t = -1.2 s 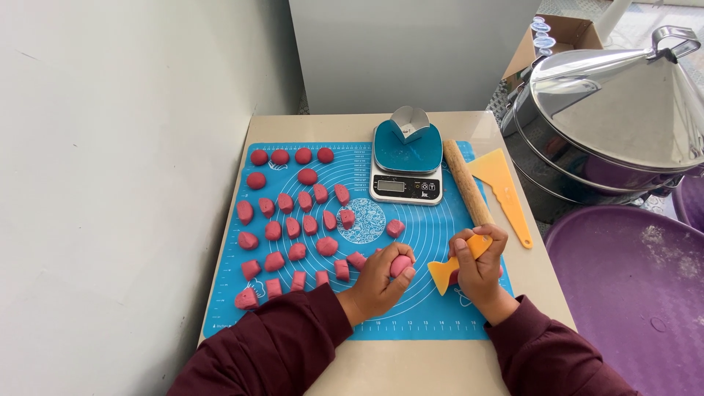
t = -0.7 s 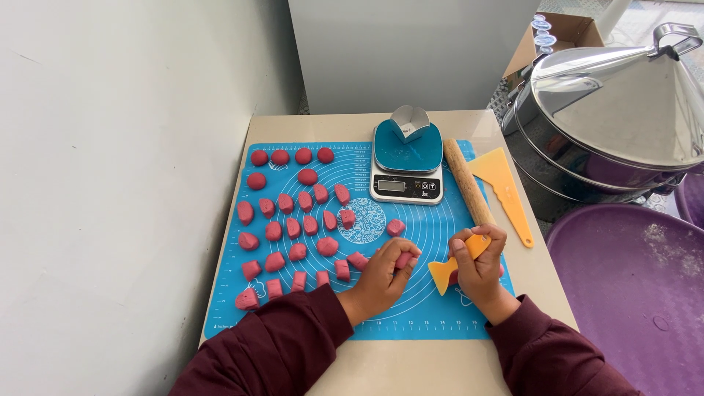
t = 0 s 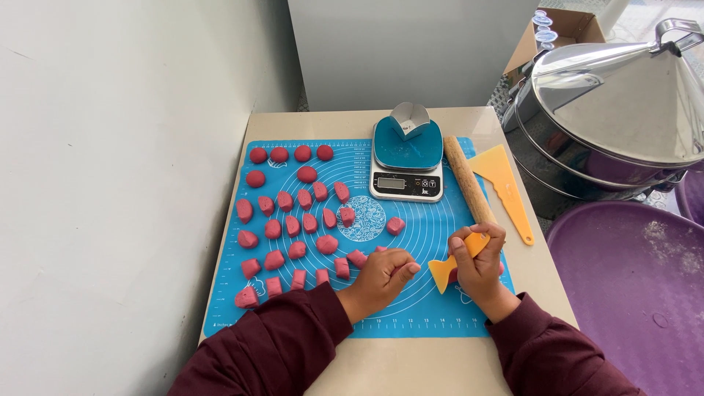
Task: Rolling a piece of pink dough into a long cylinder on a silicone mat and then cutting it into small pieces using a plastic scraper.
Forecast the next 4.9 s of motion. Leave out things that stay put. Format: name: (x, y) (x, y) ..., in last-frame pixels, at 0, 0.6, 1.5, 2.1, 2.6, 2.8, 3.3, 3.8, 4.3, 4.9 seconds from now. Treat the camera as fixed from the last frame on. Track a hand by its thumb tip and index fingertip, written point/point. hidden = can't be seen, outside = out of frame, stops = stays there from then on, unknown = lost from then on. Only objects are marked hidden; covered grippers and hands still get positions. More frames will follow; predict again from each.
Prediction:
small orange plastic scraper: (456, 260) (456, 259) (457, 259) (455, 260) (455, 260) (465, 255) (476, 263) (469, 266) (460, 261) (477, 256)
left hand: (420, 262)/(412, 279) (420, 262)/(422, 273) (426, 273)/(432, 267) (418, 267)/(427, 270) (400, 245)/(413, 219) (413, 259)/(423, 239) (438, 314)/(454, 285) (440, 311)/(452, 278) (447, 290)/(441, 259) (446, 291)/(452, 277)
right hand: (459, 239)/(471, 230) (459, 239)/(471, 231) (459, 240)/(471, 230) (458, 240)/(469, 232) (457, 238)/(470, 232) (472, 235)/(487, 230) (480, 247)/(486, 246) (466, 251)/(476, 262) (453, 246)/(459, 248) (486, 229)/(497, 227)

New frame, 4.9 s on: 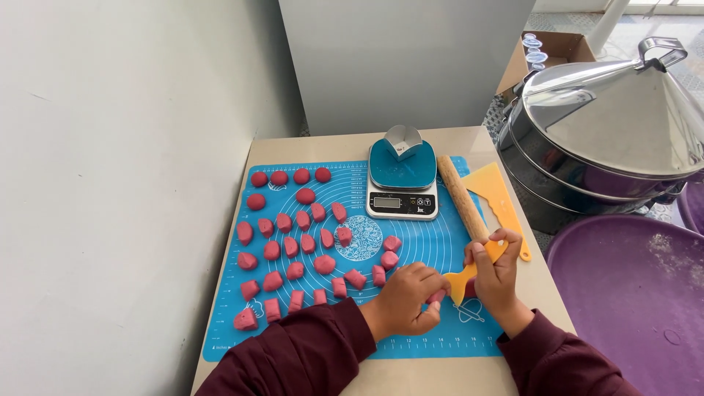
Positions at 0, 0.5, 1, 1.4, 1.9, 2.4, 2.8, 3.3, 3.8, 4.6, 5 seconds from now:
small orange plastic scraper: (472, 271) (470, 271) (470, 271) (469, 271) (469, 271) (468, 270) (469, 270) (467, 270) (469, 271) (468, 272) (488, 267)
pink dough piece: (437, 296) (434, 291) (427, 278) (422, 288) (424, 289) (432, 303) (427, 309) (427, 300) hidden hidden hidden
left hand: (440, 306)/(447, 292) (448, 294)/(454, 280) (444, 278)/(442, 275) (442, 285)/(446, 277) (447, 284)/(451, 281) (441, 297)/(443, 299) (452, 309)/(430, 315) (454, 303)/(445, 303) (444, 283)/(450, 282) (431, 265)/(444, 260) (428, 271)/(436, 260)
right hand: (480, 244)/(490, 241) (475, 246)/(486, 242) (475, 247)/(485, 243) (475, 247)/(485, 243) (474, 247)/(485, 242) (474, 246)/(485, 242) (474, 247)/(486, 243) (473, 247)/(485, 243) (472, 247)/(484, 242) (474, 248)/(485, 239) (510, 245)/(513, 237)

